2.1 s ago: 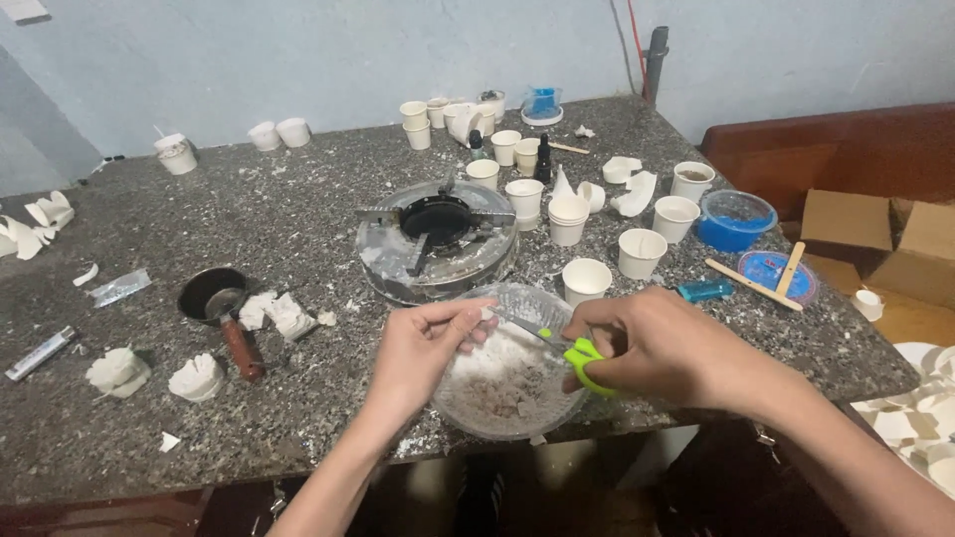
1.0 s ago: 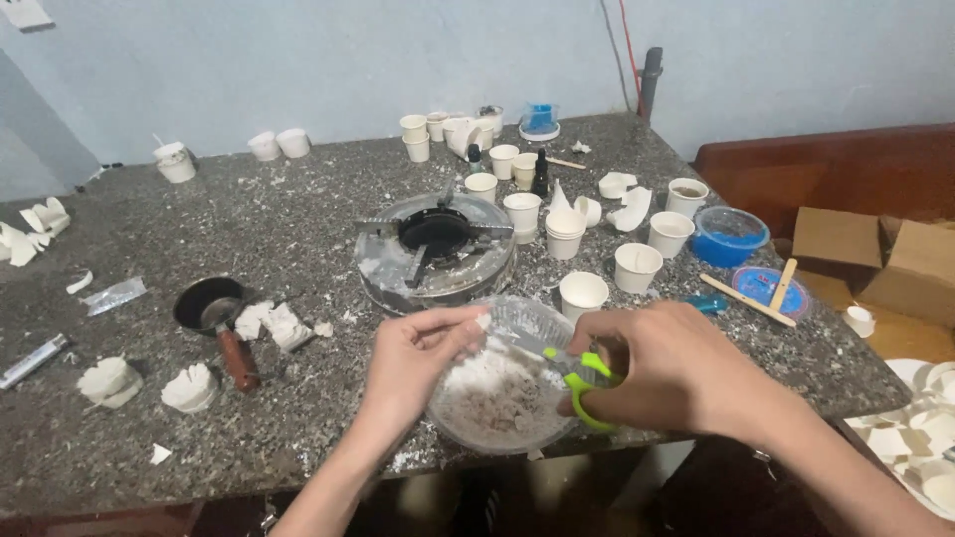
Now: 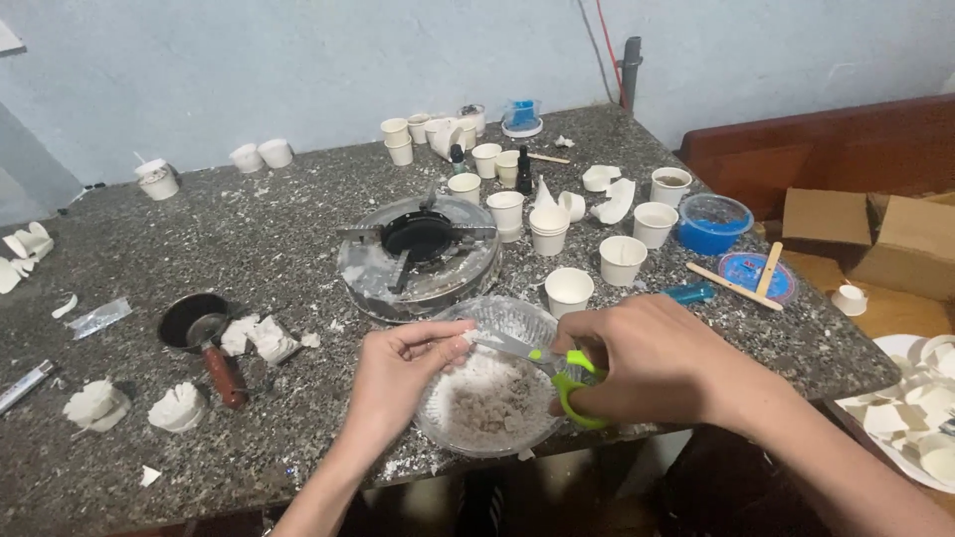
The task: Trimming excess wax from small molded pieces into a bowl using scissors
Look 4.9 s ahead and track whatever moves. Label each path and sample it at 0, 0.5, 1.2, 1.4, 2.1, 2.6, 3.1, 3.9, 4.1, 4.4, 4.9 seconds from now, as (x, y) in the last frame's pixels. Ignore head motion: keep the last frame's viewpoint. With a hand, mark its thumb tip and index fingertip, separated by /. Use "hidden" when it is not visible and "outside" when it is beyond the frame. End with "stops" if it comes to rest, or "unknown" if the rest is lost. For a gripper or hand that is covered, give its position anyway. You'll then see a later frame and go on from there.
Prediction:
green-handled scissors: (549, 362) (549, 368) (592, 357) (592, 354) (574, 376) (570, 385) (564, 385) (585, 380) (579, 383) (575, 381) (571, 386)
small white wax piece: (472, 336) (474, 345) (463, 329) (461, 331) (454, 339) (449, 344) (476, 350) (477, 348) (478, 347) (479, 349) (479, 358)
left hand: (464, 346)/(467, 324) (469, 354)/(474, 336) (462, 342)/(471, 328) (441, 320)/(445, 317) (497, 354)/(488, 341) (447, 359)/(441, 338) (478, 365)/(473, 343) (472, 361)/(473, 342) (476, 360)/(472, 343) (476, 361)/(475, 347) (475, 367)/(476, 352)
right hand: (576, 399)/(561, 373) (579, 383)/(541, 364) (643, 375)/(606, 400) (623, 376)/(652, 391) (601, 409)/(566, 378) (597, 425)/(570, 385) (587, 419)/(558, 379) (619, 428)/(584, 368) (604, 431)/(576, 376) (601, 423)/(578, 372) (598, 416)/(576, 384)

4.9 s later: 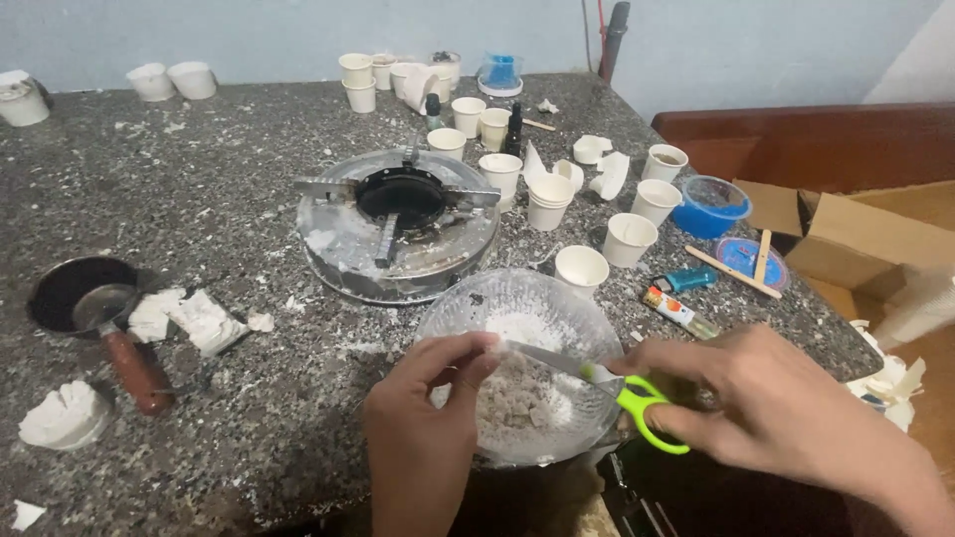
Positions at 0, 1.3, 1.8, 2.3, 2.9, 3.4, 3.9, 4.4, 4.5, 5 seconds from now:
green-handled scissors: (603, 379) (606, 386) (604, 391) (609, 393) (606, 389) (611, 385) (621, 386) (603, 389) stops
small white wax piece: (501, 348) (528, 347) (525, 353) (494, 338) (505, 338) (513, 341) (502, 330) stops
left hand: (498, 359)/(496, 340) (522, 351)/(528, 346) (529, 369)/(525, 344) (490, 350)/(494, 339) (496, 349)/(503, 333) (509, 352)/(511, 340) (492, 347)/(495, 328) (488, 343)/(504, 322) (496, 348)/(500, 318) (497, 344)/(491, 315)
right hand: (638, 414)/(607, 376) (639, 427)/(612, 384) (633, 439)/(602, 385) (646, 437)/(617, 398) (626, 437)/(608, 395) (639, 432)/(621, 390) (631, 448)/(622, 398) (615, 445)/(599, 401) (612, 447)/(601, 399) (615, 436)/(611, 402)

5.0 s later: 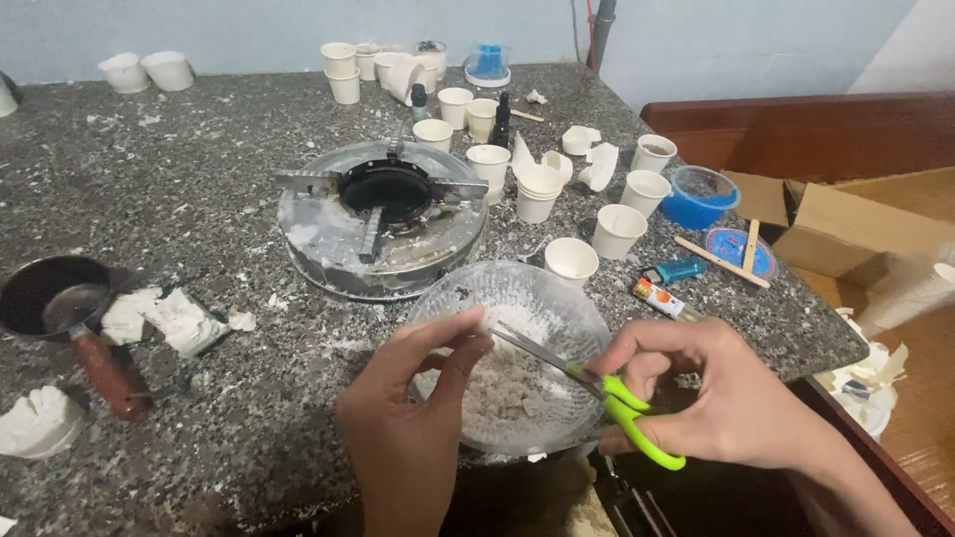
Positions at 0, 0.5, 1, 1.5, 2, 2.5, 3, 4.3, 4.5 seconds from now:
green-handled scissors: (592, 382) (593, 378) (601, 383) (597, 378) (601, 379) (601, 373) (601, 374) (619, 376) (623, 354)
right hand: (607, 432)/(602, 398) (611, 418)/(599, 393) (632, 423)/(611, 397) (617, 415)/(601, 391) (630, 420)/(608, 396) (628, 414)/(604, 385) (626, 411)/(597, 382) (639, 432)/(619, 388) (630, 410)/(622, 367)

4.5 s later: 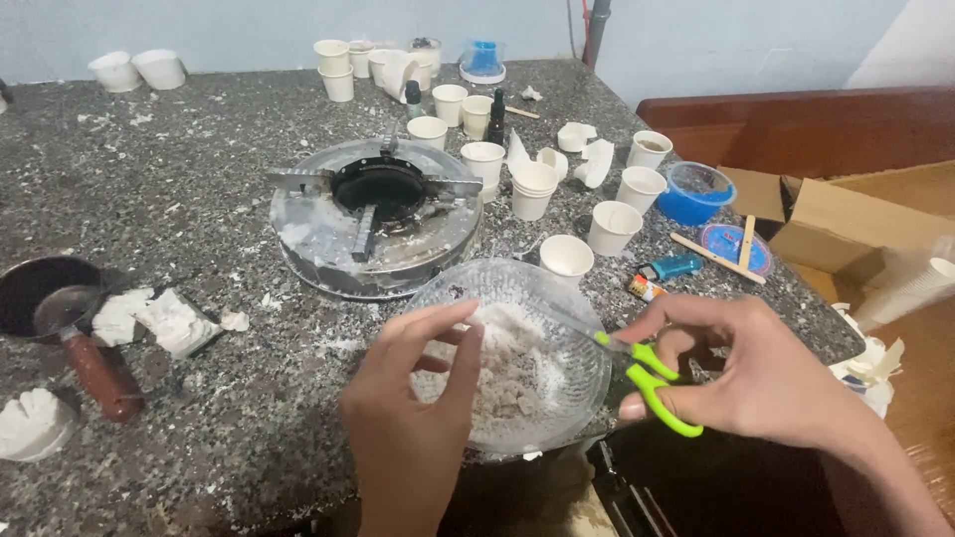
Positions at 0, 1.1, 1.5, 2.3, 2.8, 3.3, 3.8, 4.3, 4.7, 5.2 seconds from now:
green-handled scissors: (618, 351) (598, 369) (595, 380) (602, 372) (601, 379) (602, 380) (601, 376) (598, 378) (603, 372) (592, 377)
small white wax piece: (473, 318) (494, 327) (491, 326) (484, 318) (491, 325) (504, 332) (489, 327) (498, 332) (487, 326) (484, 326)
left hand: (475, 337)/(474, 306) (494, 341)/(490, 317) (484, 343)/(488, 317) (483, 339)/(481, 307) (488, 346)/(487, 317) (497, 351)/(492, 314) (484, 345)/(478, 315) (494, 354)/(494, 321) (486, 345)/(481, 316) (478, 343)/(479, 317)
right hand: (625, 407)/(617, 364) (621, 411)/(595, 381) (620, 430)/(603, 393) (625, 414)/(605, 388) (635, 420)/(602, 385) (619, 436)/(605, 395) (627, 413)/(593, 383) (627, 419)/(599, 390) (626, 410)/(607, 385) (615, 411)/(595, 387)

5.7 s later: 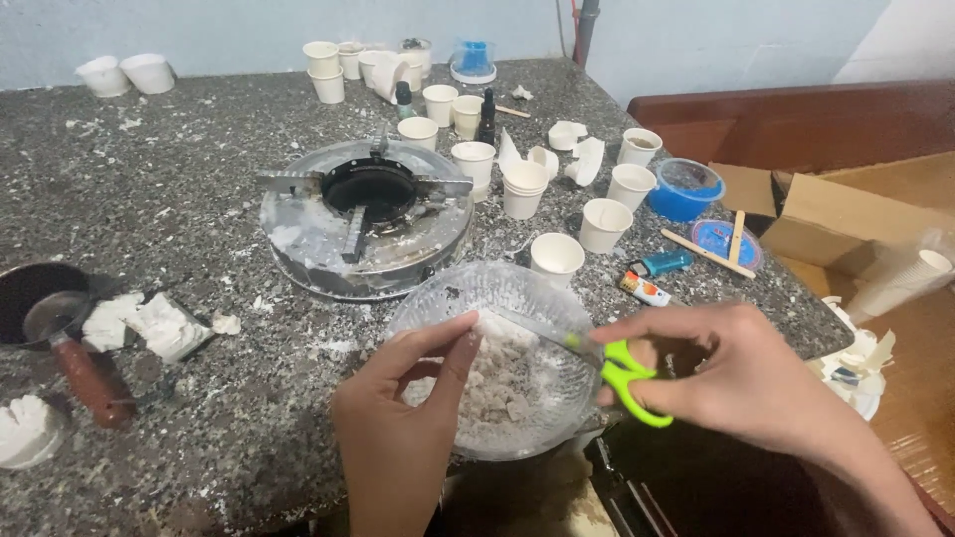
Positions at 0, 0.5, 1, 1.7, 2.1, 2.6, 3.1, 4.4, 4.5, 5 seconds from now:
green-handled scissors: (591, 352) (589, 352) (595, 353) (584, 364) (595, 362) (598, 364) (593, 361) (605, 369) (601, 370) (596, 367)
right hand: (613, 398)/(579, 340) (634, 378)/(578, 319) (633, 401)/(592, 341) (620, 412)/(578, 351) (634, 408)/(585, 348) (632, 404)/(582, 351) (635, 402)/(589, 345) (633, 417)/(593, 359) (632, 422)/(594, 364) (628, 409)/(583, 362)

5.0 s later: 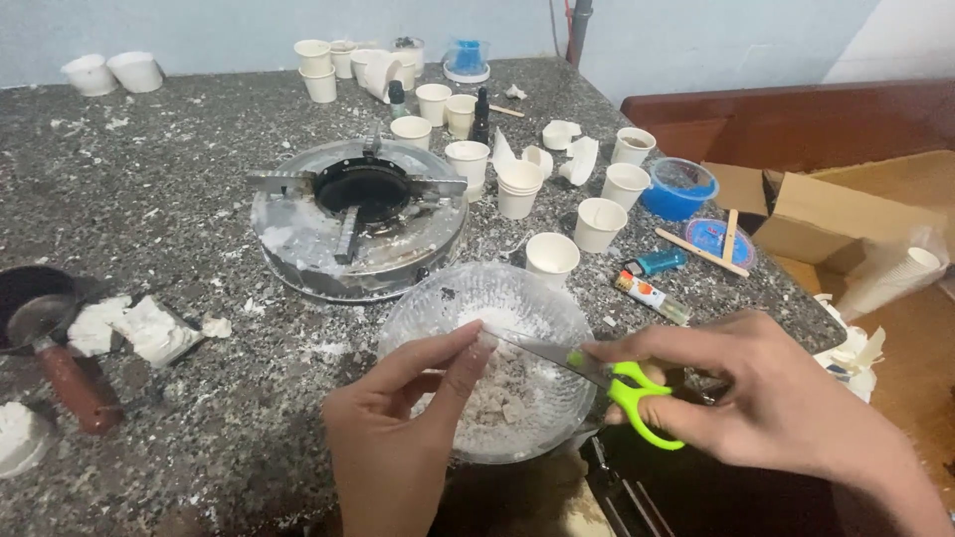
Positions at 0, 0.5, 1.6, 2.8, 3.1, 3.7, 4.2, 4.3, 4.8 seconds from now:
right hand: (627, 410)/(580, 363) (608, 424)/(579, 373) (618, 418)/(581, 380) (611, 433)/(585, 384) (620, 417)/(582, 372) (614, 418)/(587, 390) (615, 435)/(585, 393) (606, 436)/(586, 390) (613, 431)/(592, 381)

